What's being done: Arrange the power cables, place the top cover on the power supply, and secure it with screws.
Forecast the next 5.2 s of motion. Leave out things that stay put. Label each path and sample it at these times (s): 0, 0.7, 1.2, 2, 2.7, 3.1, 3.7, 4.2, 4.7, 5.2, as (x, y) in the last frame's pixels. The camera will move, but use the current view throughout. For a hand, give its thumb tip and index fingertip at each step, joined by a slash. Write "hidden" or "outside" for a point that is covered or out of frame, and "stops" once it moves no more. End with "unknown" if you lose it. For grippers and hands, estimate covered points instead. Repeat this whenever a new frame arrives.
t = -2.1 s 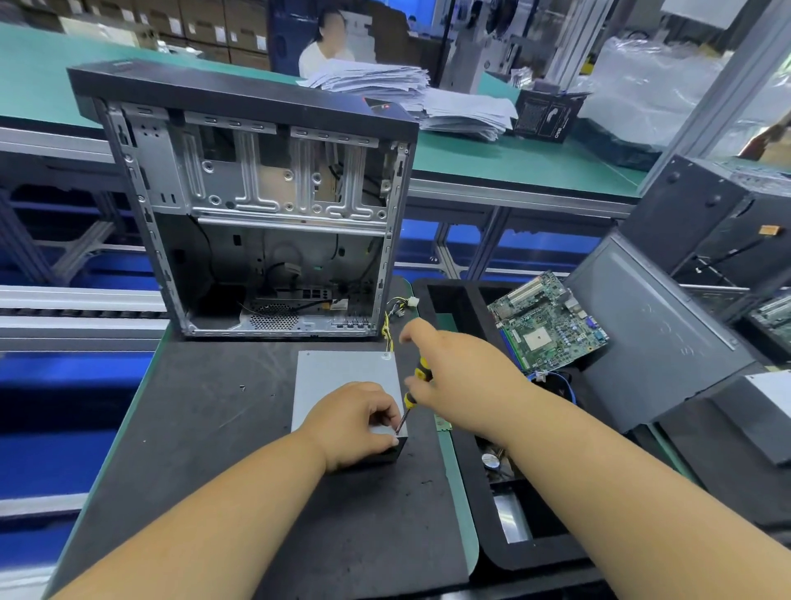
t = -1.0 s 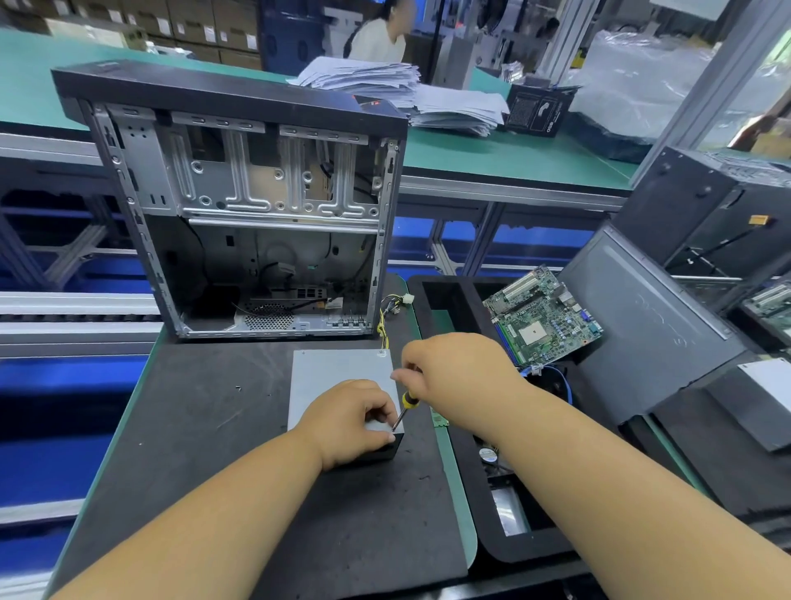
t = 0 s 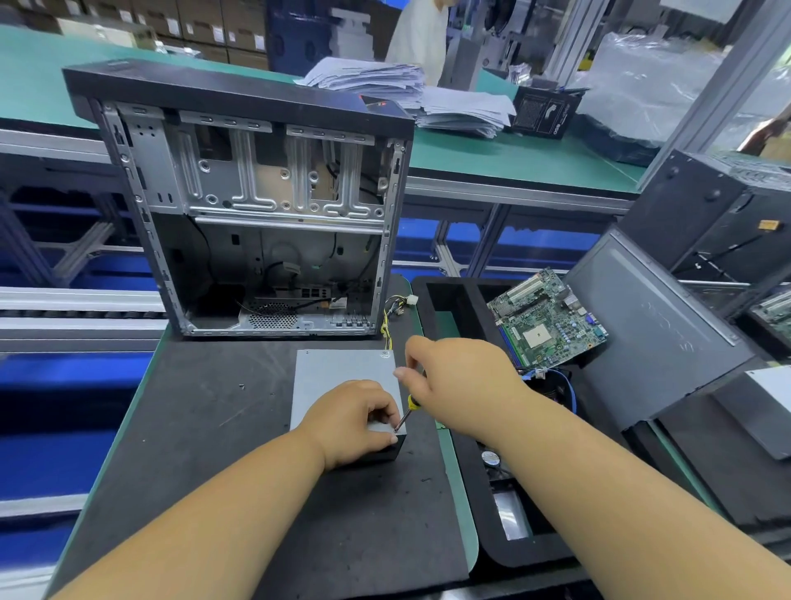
left hand: (394, 438)/(395, 428) (394, 439)/(393, 428) (394, 438)/(393, 429) (394, 438)/(393, 428) (369, 425)/(393, 412) (381, 428)/(396, 415) stops
right hand: (398, 365)/(416, 358) (413, 376)/(413, 363) (413, 375)/(406, 357) (408, 379)/(412, 359) (410, 372)/(434, 363) (415, 362)/(418, 360) (408, 366)/(444, 368) (407, 358)/(436, 375) (414, 369)/(418, 363) (413, 371)/(408, 358)

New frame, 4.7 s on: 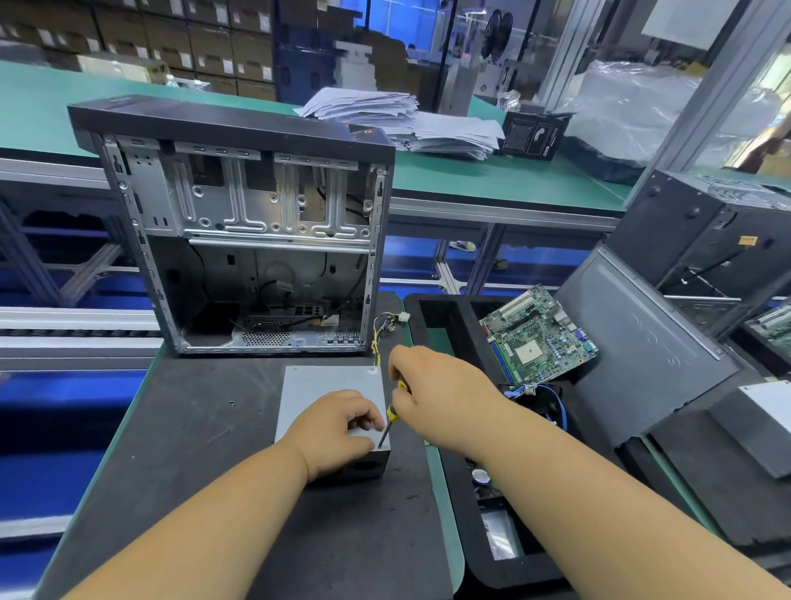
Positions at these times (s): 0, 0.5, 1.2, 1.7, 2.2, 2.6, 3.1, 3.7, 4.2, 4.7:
yellow and black screwdriver: (394, 409) (394, 408) (395, 406) (423, 368) (348, 351) (302, 348) (304, 345) (311, 347) (328, 369) (338, 388)
small silver screw: (231, 402) (231, 402) (231, 402) (231, 402) (231, 402) (231, 402) (240, 386) (252, 362) (264, 381) (268, 407)
left hand: (365, 444)/(383, 432) (365, 442)/(382, 432) (367, 443)/(382, 433) (382, 443)/(383, 432) (248, 405)/(255, 396) (214, 411)/(225, 397) (222, 394)/(227, 400) (243, 364)/(250, 361) (262, 385)/(267, 381) (281, 431)/(280, 392)
right hand: (392, 384)/(397, 378) (391, 386)/(387, 373) (385, 389)/(417, 388) (428, 346)/(456, 368) (367, 338)/(361, 343) (321, 335)/(318, 337) (323, 331)/(317, 336) (337, 333)/(329, 336) (350, 353)/(345, 354) (367, 374)/(360, 377)

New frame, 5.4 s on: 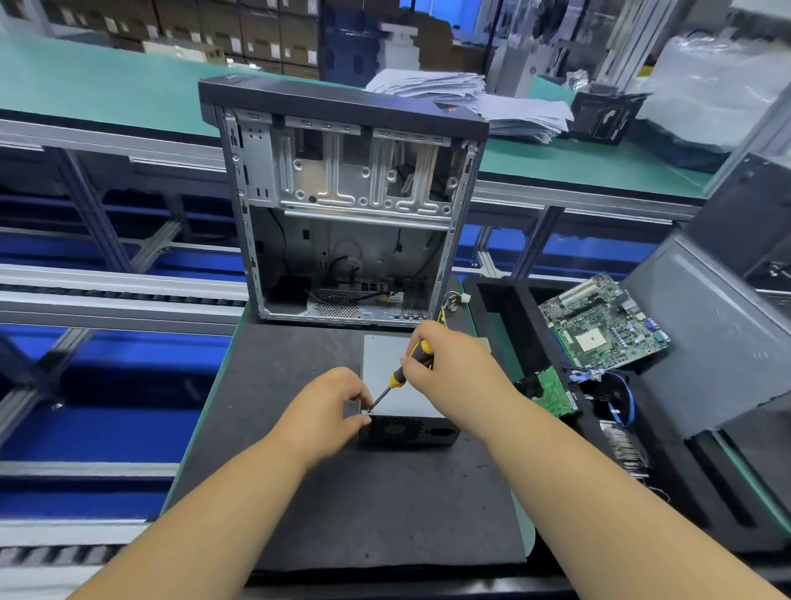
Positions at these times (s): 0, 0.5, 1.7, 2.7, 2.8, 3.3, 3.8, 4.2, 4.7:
yellow and black screwdriver: (403, 374) (381, 363) (374, 374) (379, 370) stops
right hand: (407, 358)/(411, 357) (390, 350)/(384, 350) (369, 331)/(379, 341) (376, 334)/(388, 336) (368, 342)/(374, 334) (367, 332)/(381, 328) (361, 347)/(392, 341) (376, 353)/(386, 343) (375, 356)/(387, 344)

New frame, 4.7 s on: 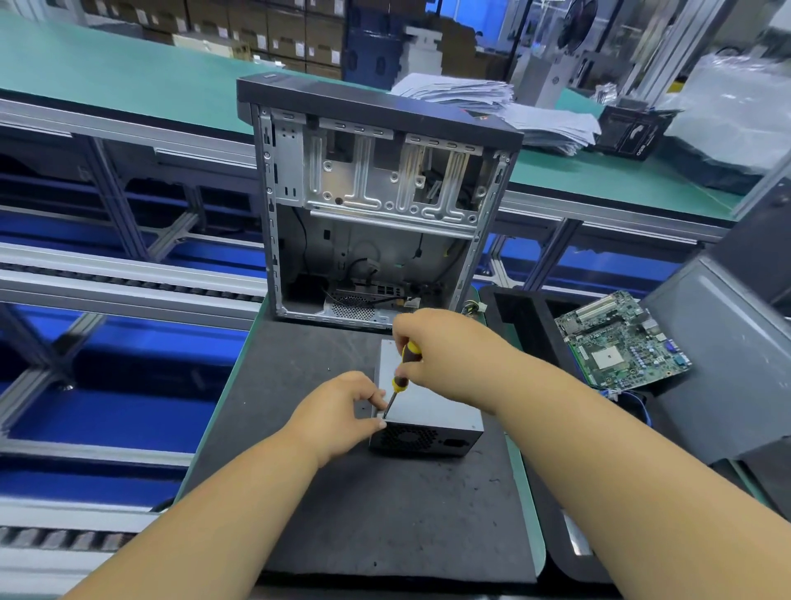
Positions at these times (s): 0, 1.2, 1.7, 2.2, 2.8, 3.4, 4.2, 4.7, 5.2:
yellow and black screwdriver: (403, 376) (404, 382) (400, 383) (402, 378) (403, 378) (400, 377) (455, 352) (457, 328) (426, 297)
left hand: (382, 424)/(383, 413) (384, 424)/(383, 414) (382, 425)/(383, 414) (382, 424)/(383, 413) (384, 424)/(382, 414) (382, 419)/(384, 413) (386, 416)/(389, 403) (328, 383)/(331, 382) (325, 367)/(332, 358)
right hand: (397, 364)/(411, 353) (400, 335)/(422, 348) (395, 342)/(418, 352) (402, 342)/(407, 345) (396, 359)/(414, 350) (397, 360)/(409, 358) (456, 325)/(475, 337) (472, 308)/(474, 317) (438, 286)/(437, 290)

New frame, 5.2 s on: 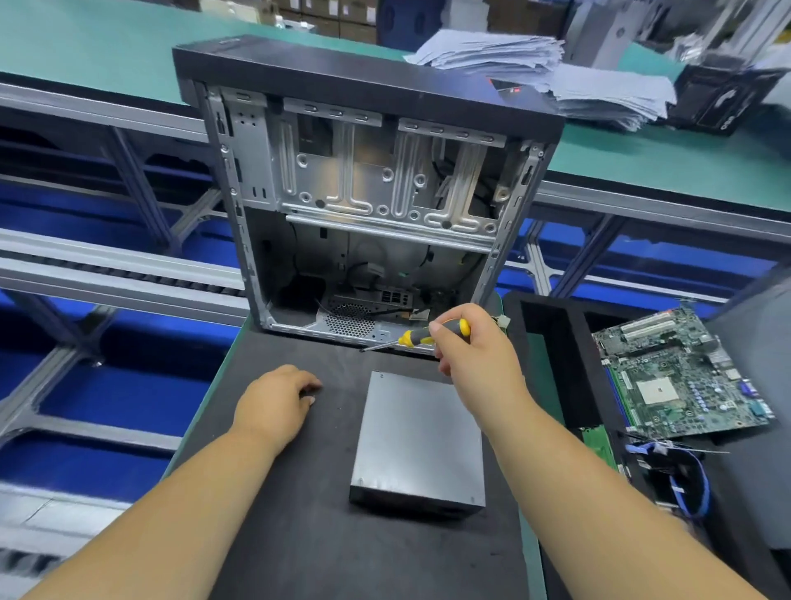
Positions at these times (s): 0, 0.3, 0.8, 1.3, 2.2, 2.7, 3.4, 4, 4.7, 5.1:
yellow and black screwdriver: (420, 335) (418, 328) (419, 324) (422, 329) (414, 338) (395, 335) (392, 335) (393, 337) stops
small silver screw: hidden hidden (357, 341) (362, 348) (377, 372) (368, 371) stops
left hand: (309, 393)/(318, 382) (315, 388)/(319, 392) (346, 348)/(351, 340) (356, 353)/(365, 348) (381, 385)/(382, 375) stops
right hand: (436, 321)/(434, 327) (434, 315)/(432, 320) (446, 309)/(440, 315) (448, 319)/(442, 316) (424, 322)/(423, 323) (397, 321)/(395, 315) (390, 295)/(400, 302) (380, 302)/(404, 303) (373, 309)/(390, 298) (378, 308)/(402, 305)

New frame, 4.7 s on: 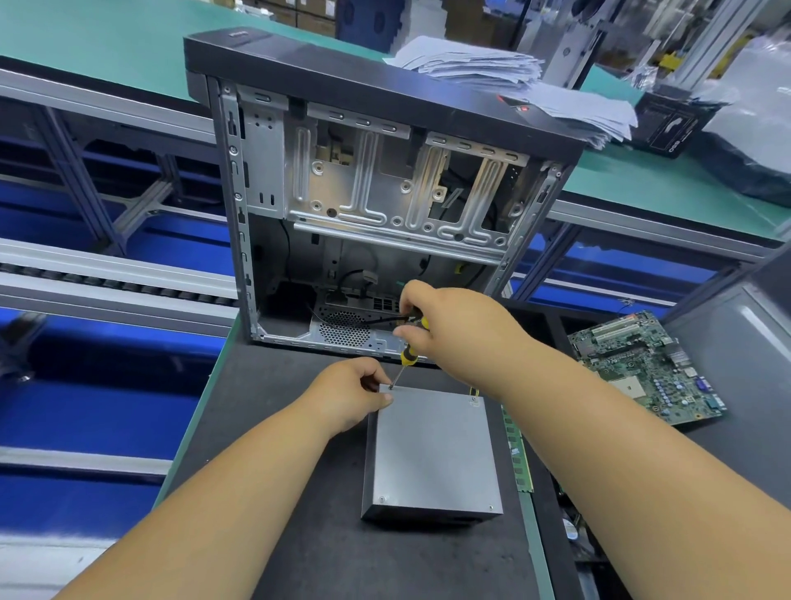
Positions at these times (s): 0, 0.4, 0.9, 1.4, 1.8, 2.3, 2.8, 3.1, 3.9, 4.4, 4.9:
right hand: (396, 324)/(411, 313) (399, 323)/(422, 319) (401, 315)/(419, 319) (408, 321)/(409, 306) (412, 324)/(413, 305) (398, 317)/(421, 314) (403, 318)/(414, 321) (405, 317)/(418, 320) (402, 314)/(413, 319) (403, 323)/(404, 296) (406, 322)/(414, 318)

